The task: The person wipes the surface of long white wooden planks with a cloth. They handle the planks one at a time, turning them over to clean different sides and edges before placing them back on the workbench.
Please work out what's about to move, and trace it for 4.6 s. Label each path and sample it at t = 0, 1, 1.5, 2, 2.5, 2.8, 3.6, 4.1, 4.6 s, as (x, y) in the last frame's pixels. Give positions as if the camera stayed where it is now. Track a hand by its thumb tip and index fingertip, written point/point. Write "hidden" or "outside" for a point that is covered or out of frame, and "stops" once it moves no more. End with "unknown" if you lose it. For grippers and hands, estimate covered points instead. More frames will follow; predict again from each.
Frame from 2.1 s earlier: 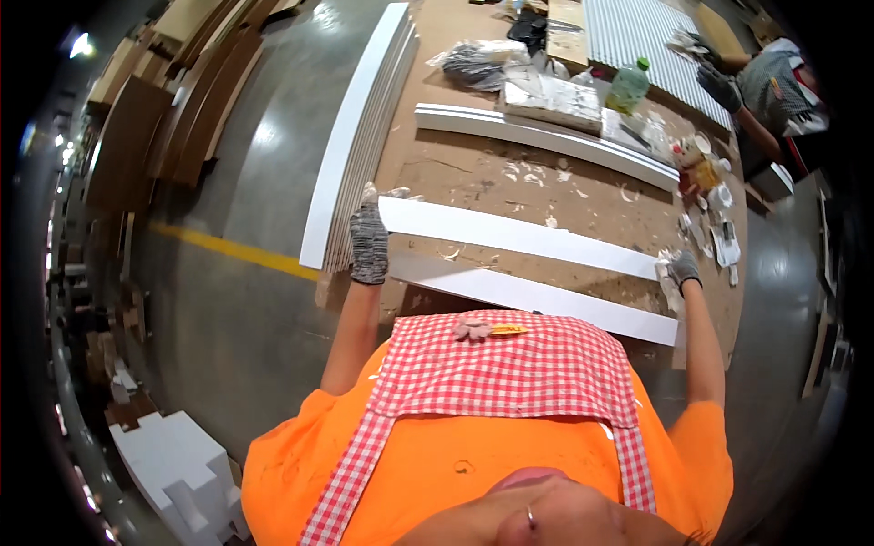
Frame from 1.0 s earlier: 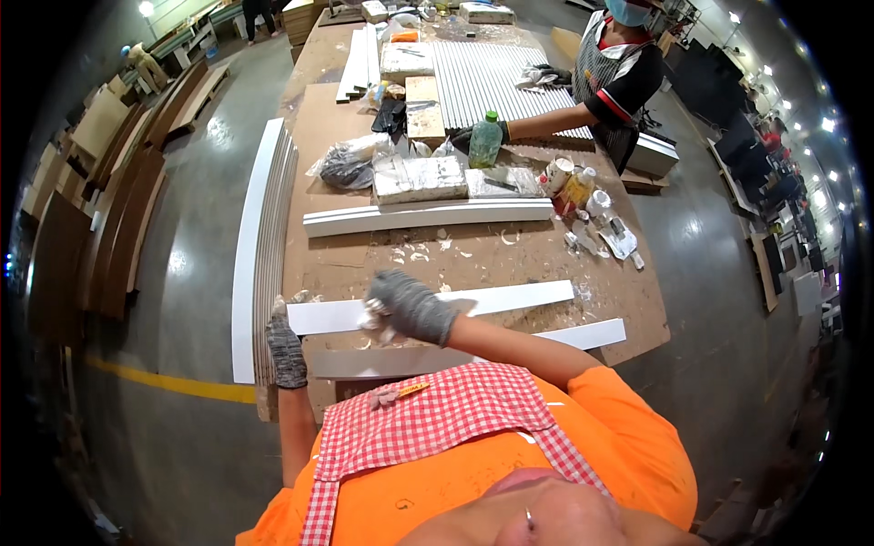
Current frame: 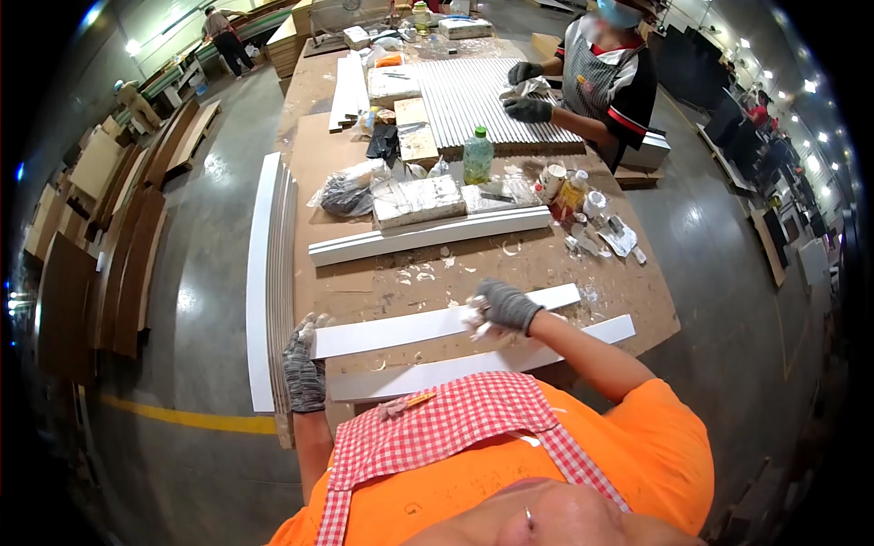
long white wooden plank: (444, 322) (440, 320) (444, 295) (442, 295) (438, 299) (444, 310) (491, 306) (448, 314) (453, 320)
crumpled white cloth: (478, 319) (580, 291) (582, 283) (586, 279) (582, 285) (579, 285) (458, 312) (577, 307) (591, 296)
left hand: (306, 329)/(312, 316) (298, 329)/(304, 324) (310, 301)/(310, 290) (300, 293)/(319, 296) (296, 294)/(321, 302) (295, 306)/(313, 294) (310, 315)/(301, 292) (310, 312)/(303, 294) (325, 332)/(325, 317)
right hand: (475, 316)/(477, 305) (573, 276)/(578, 279) (570, 262)/(575, 264) (574, 263)/(580, 264) (571, 263)/(575, 261) (571, 268)/(571, 263) (399, 342)/(396, 331) (570, 288)/(574, 286) (582, 277)/(587, 277)

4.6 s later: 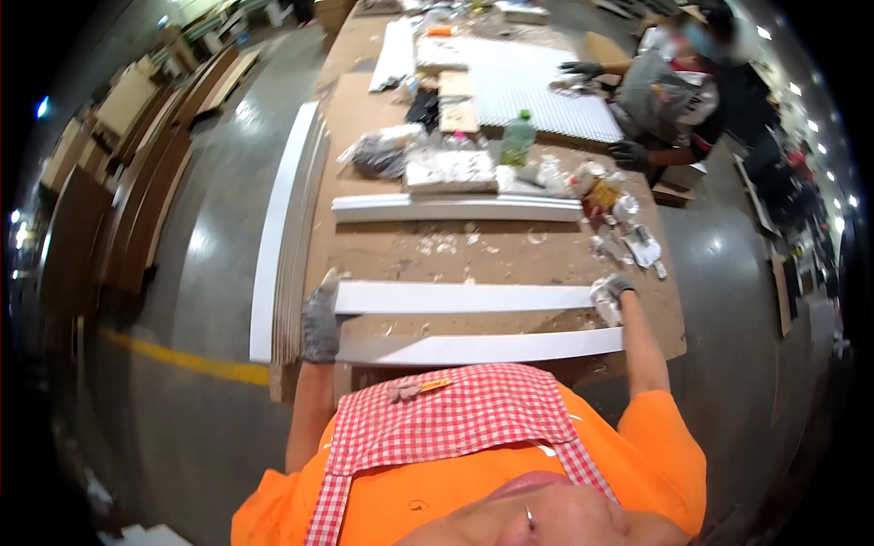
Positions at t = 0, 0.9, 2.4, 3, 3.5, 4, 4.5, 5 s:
crumpled white cloth: (605, 300) (484, 290) (579, 302) (606, 296) (350, 323) (378, 257) stops
thin dark metal blade: (530, 182) (530, 182) (530, 182) (530, 182) (530, 182) (530, 182) (520, 180) (436, 198)
left hand: (337, 287)/(339, 272) (351, 294)/(367, 284) (343, 301)/(350, 287) (315, 302)/(351, 283) (317, 300)/(353, 284) (327, 308)/(346, 283) stops
right hand: (599, 280)/(604, 281) (483, 290)/(490, 279) (564, 280)/(569, 278) (588, 274)/(592, 276) (349, 319)/(344, 306) (409, 211)/(414, 196) (529, 182)/(531, 182) (439, 211)/(437, 208)

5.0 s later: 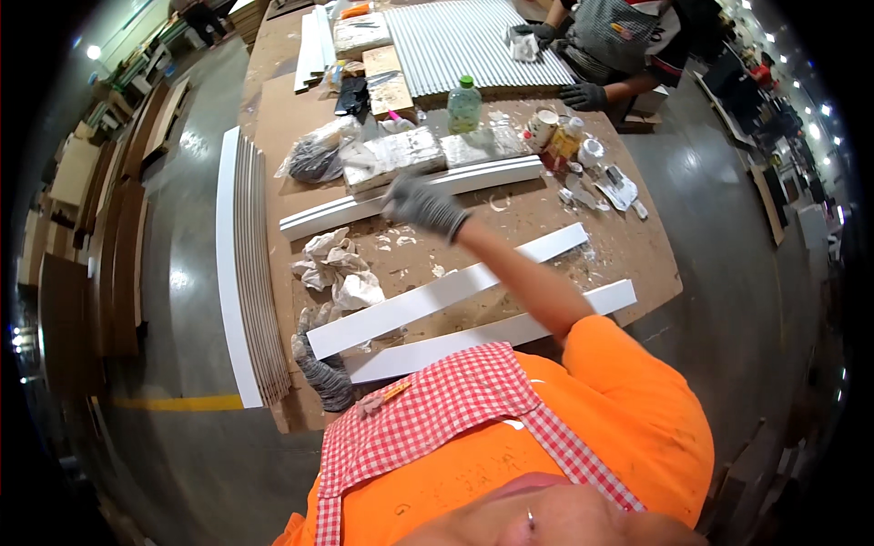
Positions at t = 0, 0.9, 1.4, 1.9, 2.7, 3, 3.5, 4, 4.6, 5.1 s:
long white wooden plank: (448, 289) (456, 284) (455, 283) (466, 278) (441, 291) (433, 297) (428, 299) (458, 282) (462, 281) (443, 283)
crumpled white cloth: (339, 270) (339, 270) (339, 270) (339, 270) (339, 270) (339, 270) (329, 275) (304, 332) (405, 303) (571, 239)
thin dark metal blade: (376, 199) (322, 331) (540, 233) (591, 212) (487, 140) (486, 144) (484, 154) stops
left hand: (294, 339)/(309, 311) (310, 331)/(306, 312) (308, 325)/(309, 305) (315, 316)/(314, 298) (287, 337)/(306, 308) (319, 329)/(311, 309) (310, 330)/(312, 306) stops
right hand: (387, 207)/(386, 203) (339, 336)/(337, 327) (538, 239)/(547, 241) (589, 217)/(590, 217) (496, 141)/(496, 135) (425, 162)/(427, 144) (333, 266)/(322, 260) (318, 346)/(306, 321) (409, 316)/(397, 300) (564, 228)/(569, 225)

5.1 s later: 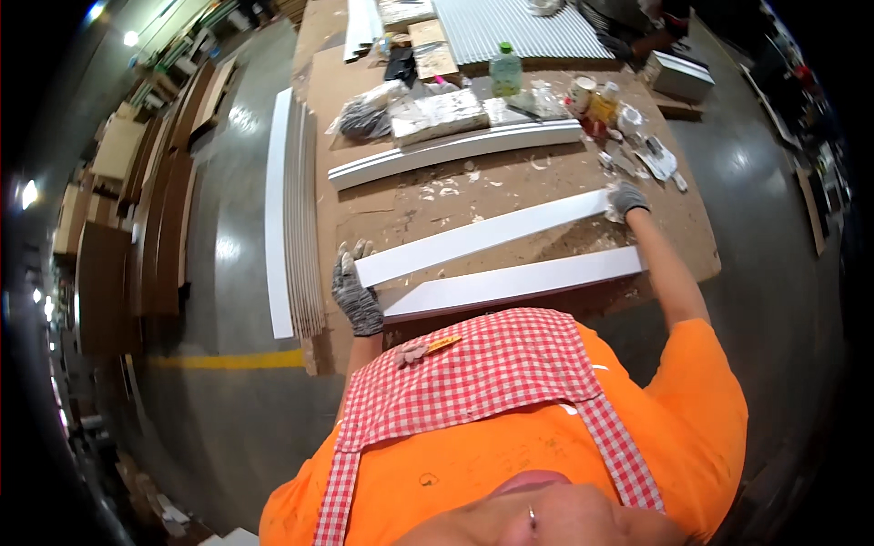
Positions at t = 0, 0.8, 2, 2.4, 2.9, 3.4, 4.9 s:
long white wooden plank: (485, 233) (488, 237) (523, 255) (514, 273) (507, 275) stops
crumpled white cloth: (613, 206) (574, 141) (468, 180) stops
left hand: (345, 259)/(346, 243) (347, 270)/(344, 255) (307, 269)/(291, 253) (300, 290)/(276, 262) (426, 308)/(418, 272) (429, 312)/(424, 277) (331, 288)/(326, 282)
right hand: (607, 196)/(613, 194) (567, 130)/(567, 130) (547, 260)/(539, 241) (542, 273)/(531, 259) (540, 280)/(530, 260) (538, 280)/(533, 264) (684, 223)/(693, 206)

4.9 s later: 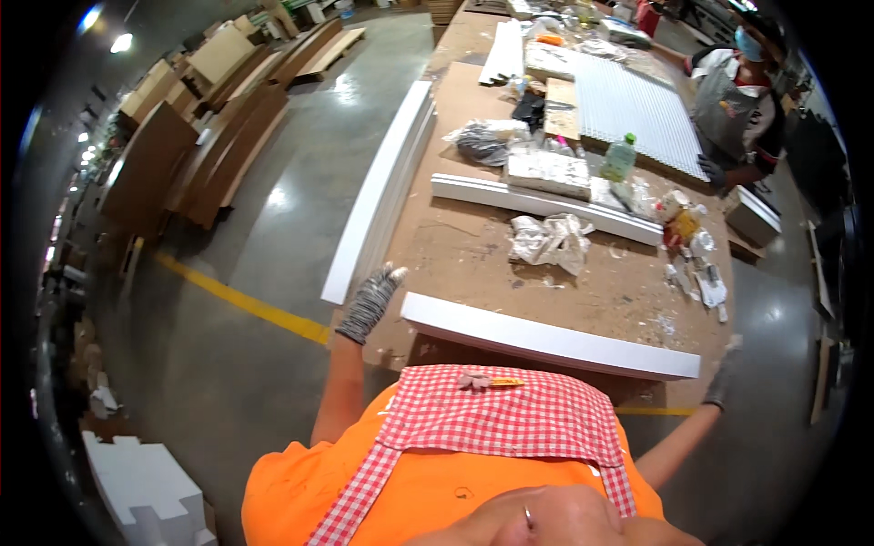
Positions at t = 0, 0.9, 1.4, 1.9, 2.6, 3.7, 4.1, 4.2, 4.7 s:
crumpled white cloth: (550, 240) (550, 240) (550, 240) (550, 240) (550, 240) (514, 214) (458, 255) (517, 264) (668, 307)
long white wooden plank: (549, 202) (549, 202) (549, 202) (556, 212) (551, 276) (541, 282) (553, 284) (584, 293) (547, 287)
left hand: (399, 278)/(393, 270) (331, 189)/(287, 169) (435, 135)/(422, 121) (447, 191)/(438, 193) (427, 238)/(421, 237) (414, 248)/(435, 245) (422, 251)/(426, 249) (424, 254)/(426, 250) (409, 256)/(415, 251)
right hand: (712, 355)/(726, 342) (714, 264)/(737, 269) (723, 224)/(737, 239) (660, 240)/(661, 247) (661, 280)/(673, 275) (514, 219)/(518, 203) (479, 277)/(484, 264) (534, 287)/(540, 272) (654, 294)/(663, 284)

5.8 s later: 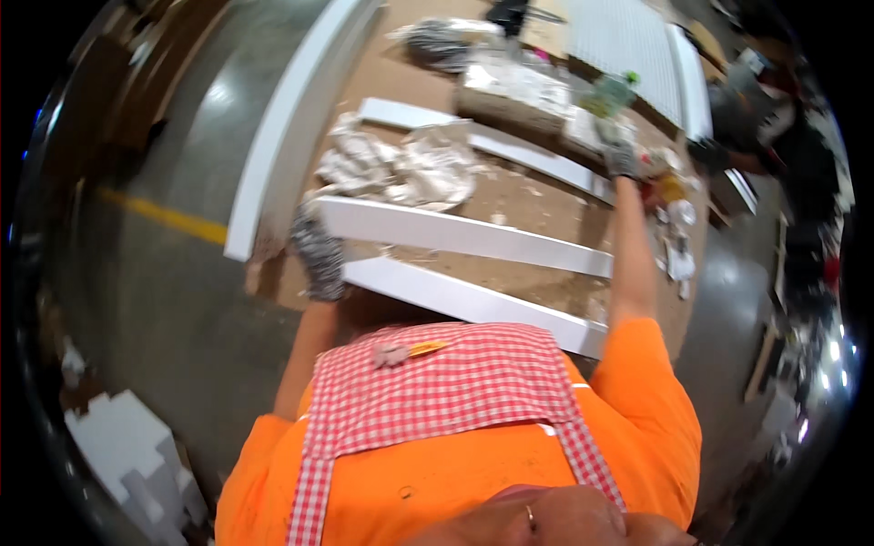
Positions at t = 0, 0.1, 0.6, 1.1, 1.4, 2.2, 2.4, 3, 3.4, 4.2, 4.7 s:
thin dark metal blade: hidden hidden (430, 138) (363, 189) (354, 192) (354, 197) (352, 195) (401, 215) (605, 253) (606, 131) (610, 146)
long white wooden plank: (475, 238) (481, 240) (471, 236) (486, 238) (495, 239) (488, 240) (493, 238) (499, 242) (474, 237) (484, 235) (482, 238)
left hand: (320, 206)/(326, 192) (325, 208)/(321, 190) (357, 202)/(325, 179) unknown
right hand: (609, 142)/(611, 130) (616, 138)/(618, 123) (465, 150)/(455, 136) (386, 195)/(381, 185) (381, 194)/(373, 186) (373, 188)/(359, 175) (385, 191)/(370, 181) (417, 225)/(419, 218) (602, 260)/(606, 263) (615, 140)/(620, 137) (526, 266)/(531, 249)

